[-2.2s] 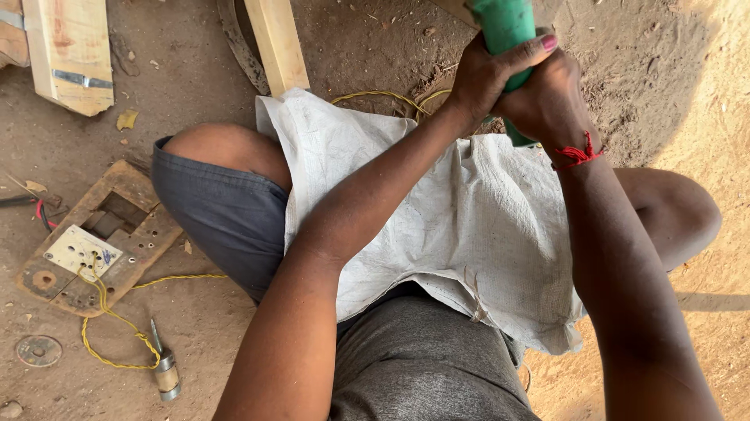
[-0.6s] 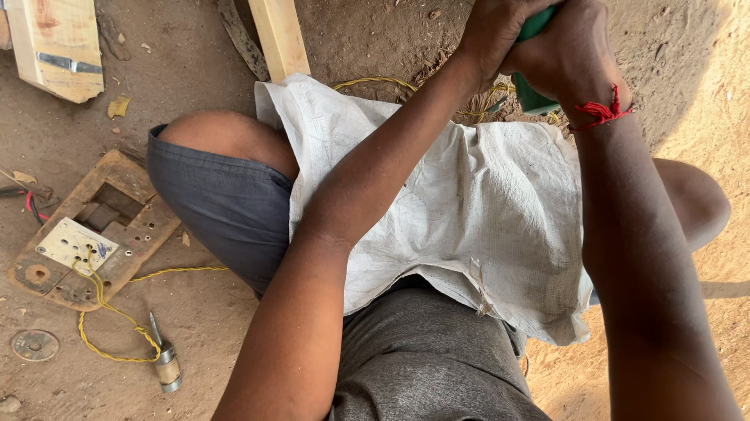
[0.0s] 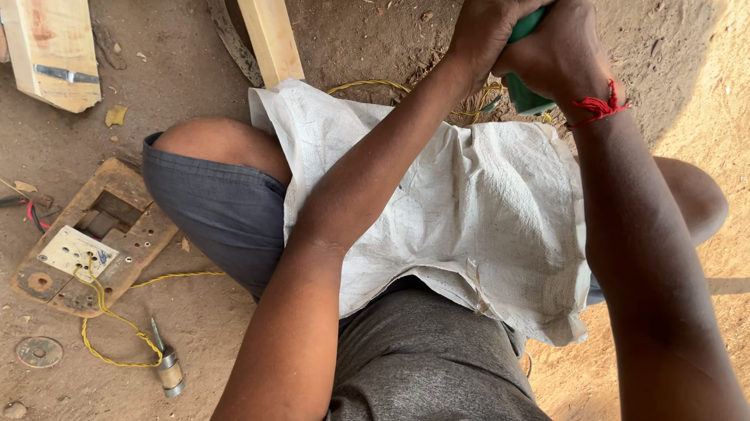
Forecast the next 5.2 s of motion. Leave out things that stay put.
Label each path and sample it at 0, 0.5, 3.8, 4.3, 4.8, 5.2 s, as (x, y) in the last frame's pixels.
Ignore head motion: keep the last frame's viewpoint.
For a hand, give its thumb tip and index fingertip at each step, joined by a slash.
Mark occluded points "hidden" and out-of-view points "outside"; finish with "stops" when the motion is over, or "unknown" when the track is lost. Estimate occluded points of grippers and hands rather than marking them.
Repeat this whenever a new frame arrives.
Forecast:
green angle grinder: (527, 23) (520, 21) (532, 84) (540, 85) (547, 87) (524, 22)
left hand: outside outside outside/(545, 3) unknown
right hand: (492, 67)/(517, 14) (485, 67)/(508, 5) (503, 57)/(522, 33) unknown

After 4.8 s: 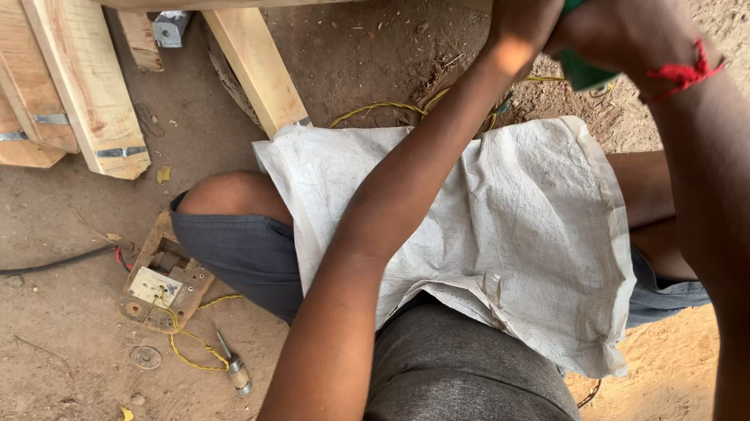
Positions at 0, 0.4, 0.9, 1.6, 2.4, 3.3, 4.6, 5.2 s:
green angle grinder: (582, 68) (538, 3) (518, 14) (549, 16) outside outside outside outside
left hand: outside (585, 17)/(581, 13) (574, 19)/(571, 13) outside outside outside outside outside

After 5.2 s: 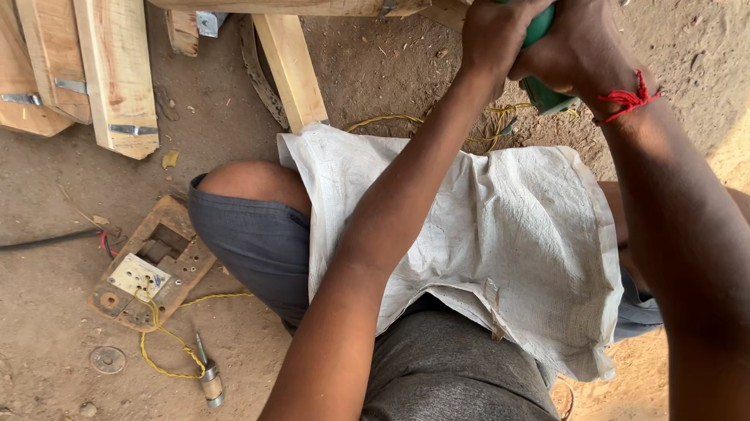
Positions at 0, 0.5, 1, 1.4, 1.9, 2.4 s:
green angle grinder: (538, 21) (572, 22) (545, 11) (591, 7) outside (532, 17)
wooden board with curved metal blade: (291, 6) (291, 6) (291, 6) (291, 6) outside outside
left hand: outside outside outside (599, 50)/(558, 23) outside outside
right hand: (509, 69)/(525, 14) (537, 60)/(557, 23) (517, 64)/(540, 16) (540, 91)/(560, 24) (607, 48)/outside (514, 94)/(544, 26)

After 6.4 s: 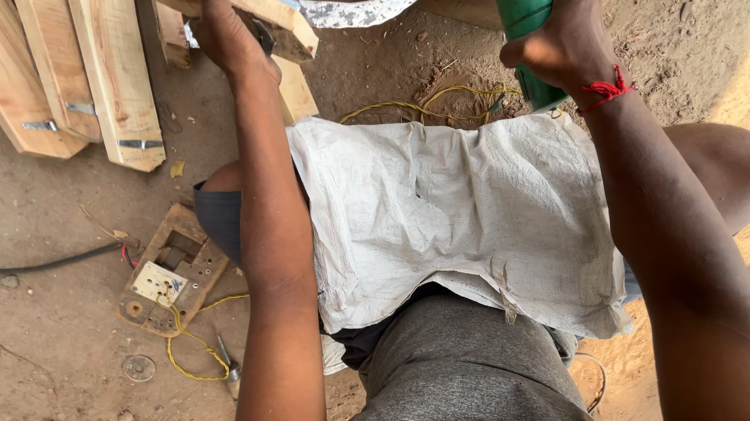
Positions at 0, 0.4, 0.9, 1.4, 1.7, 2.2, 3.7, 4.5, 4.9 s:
green angle grinder: (524, 14) (503, 10) (447, 48) outside outside (483, 7) outside (468, 28) (459, 60)
wooden board with curved metal blade: hidden outside outside outside outside outside (460, 218) (462, 208) (453, 208)
right hand: (507, 61)/(528, 3) (488, 74)/(507, 22) (460, 113)/(473, 69) (496, 53)/(516, 17) (484, 64)/(501, 24) (476, 87)/(490, 49) (552, 37)/outside (506, 83)/(508, 35) (504, 108)/(489, 61)

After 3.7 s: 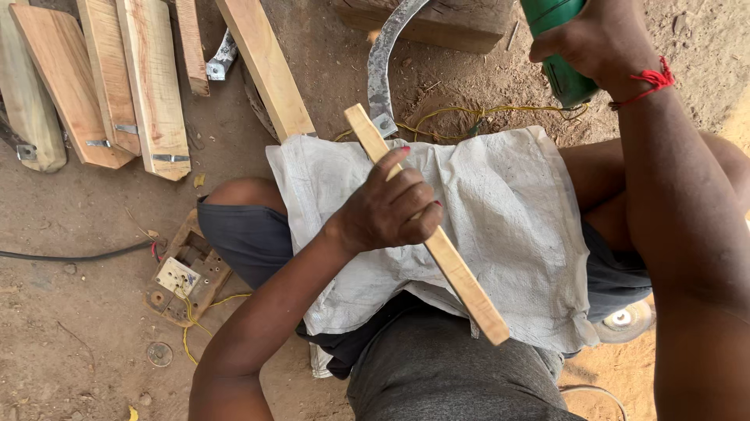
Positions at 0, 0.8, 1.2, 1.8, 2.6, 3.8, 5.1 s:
green angle grinder: (548, 14) (457, 54) (448, 83) (445, 75) (431, 64) (418, 45) (419, 59)
wooden board with curved metal blade: (427, 225) (439, 218) (431, 217) (429, 219) (435, 222) (136, 74) (248, 156)
left hand: (438, 200)/(433, 205) (446, 198)/(441, 204) (438, 197)/(435, 203) (429, 197)/(426, 202) (433, 199)/(425, 196) (215, 65)/(148, 52) (316, 146)/(251, 83)
right hand: (534, 58)/(559, 3) (495, 103)/(498, 59) (492, 126)/(479, 83) (485, 133)/(477, 84) (464, 119)/(468, 70) (445, 116)/(440, 74) (452, 134)/(447, 87)

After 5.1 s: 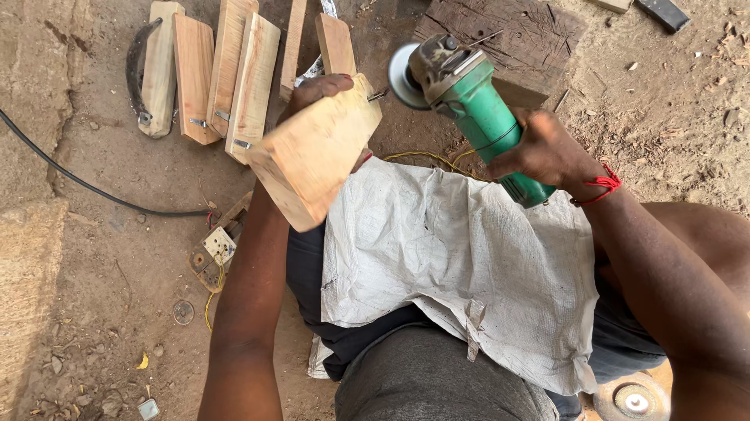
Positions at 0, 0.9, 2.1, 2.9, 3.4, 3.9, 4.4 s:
green angle grinder: (475, 108) (460, 112) (495, 96) (476, 103) (522, 74) (565, 49) (560, 52)
wooden board with curved metal blade: (316, 150) (304, 138) (398, 212) (419, 237) (431, 240) (431, 232) (437, 230)
left hand: (371, 156)/(335, 94) (369, 144)/(331, 95) (407, 203)/(400, 194) (426, 217)/(419, 216) (442, 229)/(435, 229) (445, 226)/(438, 226) (451, 228)/(442, 227)
right hand: (491, 176)/(496, 136) (482, 174)/(484, 136) (505, 156)/(516, 109) (498, 158)/(507, 102) (530, 127)/(549, 77) (553, 101)/(577, 42) (564, 99)/(587, 45)

